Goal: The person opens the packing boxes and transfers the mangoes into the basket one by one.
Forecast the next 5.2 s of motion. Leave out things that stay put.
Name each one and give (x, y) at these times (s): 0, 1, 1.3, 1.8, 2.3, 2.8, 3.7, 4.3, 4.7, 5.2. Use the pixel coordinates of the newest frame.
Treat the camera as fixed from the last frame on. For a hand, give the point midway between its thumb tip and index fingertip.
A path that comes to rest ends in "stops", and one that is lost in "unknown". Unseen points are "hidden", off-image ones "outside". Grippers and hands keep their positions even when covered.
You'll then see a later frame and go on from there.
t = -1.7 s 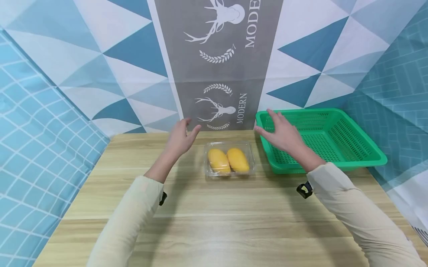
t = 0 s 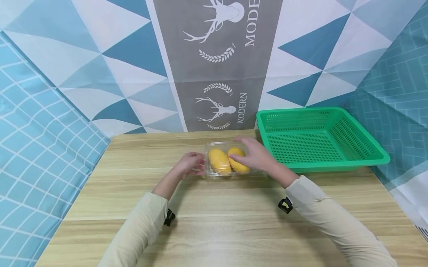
right hand: (228, 148) (205, 168) (205, 170) (207, 170) (209, 171) (210, 170) (223, 167) (235, 166) stops

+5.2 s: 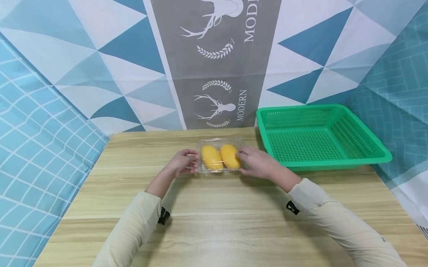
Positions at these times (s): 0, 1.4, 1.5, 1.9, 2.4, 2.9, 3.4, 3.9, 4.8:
clear plastic clamshell box: (221, 156) (220, 156) (220, 156) (220, 155) (220, 152) (221, 149) (220, 146) (220, 147) (220, 151)
left hand: (193, 155) (190, 148) (190, 147) (189, 144) (188, 137) (189, 129) (192, 131) (192, 132) (192, 137)
right hand: (235, 163) (234, 157) (234, 154) (237, 143) (237, 130) (240, 120) (239, 123) (239, 126) (239, 130)

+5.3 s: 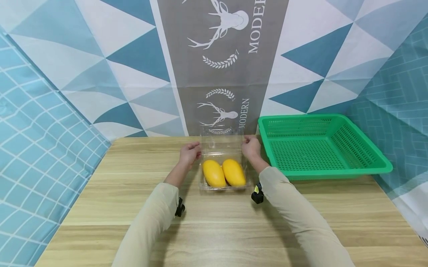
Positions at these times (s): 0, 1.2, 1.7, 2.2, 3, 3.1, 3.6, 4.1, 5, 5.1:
left hand: (196, 145) (197, 149) (197, 150) (197, 154) (198, 159) stops
right hand: (242, 139) (241, 144) (243, 144) (242, 144) (236, 149) (235, 151) (230, 155) (224, 163) (225, 167) (225, 167)

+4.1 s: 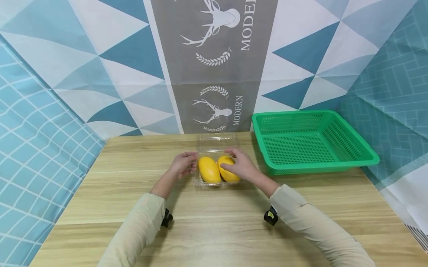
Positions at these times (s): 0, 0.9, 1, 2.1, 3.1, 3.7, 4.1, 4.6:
yellow mango: (229, 169) (227, 169) (227, 169) (227, 168) (228, 162) (230, 159) (231, 155) (233, 150)
right hand: (219, 159) (220, 163) (220, 164) (219, 167) (221, 159) (222, 155) (224, 151) (226, 146)

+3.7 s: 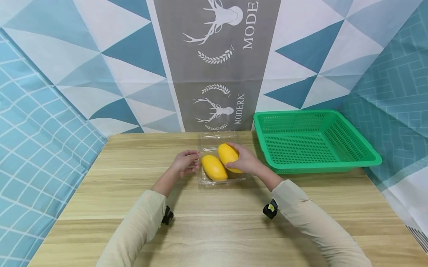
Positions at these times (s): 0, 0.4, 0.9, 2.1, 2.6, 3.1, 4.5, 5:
yellow mango: (231, 158) (232, 154) (234, 149) (242, 144) (246, 142) (252, 141) (265, 137) (270, 137)
right hand: (223, 154) (225, 150) (227, 145) (236, 139) (240, 137) (245, 136) (260, 132) (266, 131)

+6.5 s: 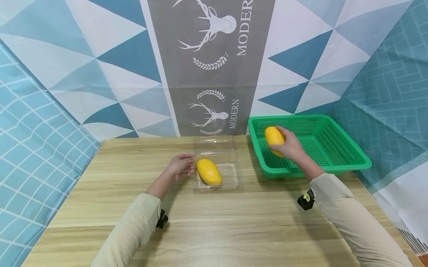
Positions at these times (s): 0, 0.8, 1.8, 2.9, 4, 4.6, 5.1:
yellow mango: (276, 141) (282, 143) (287, 142) (290, 142) stops
right hand: (272, 136) (278, 137) (285, 137) stops

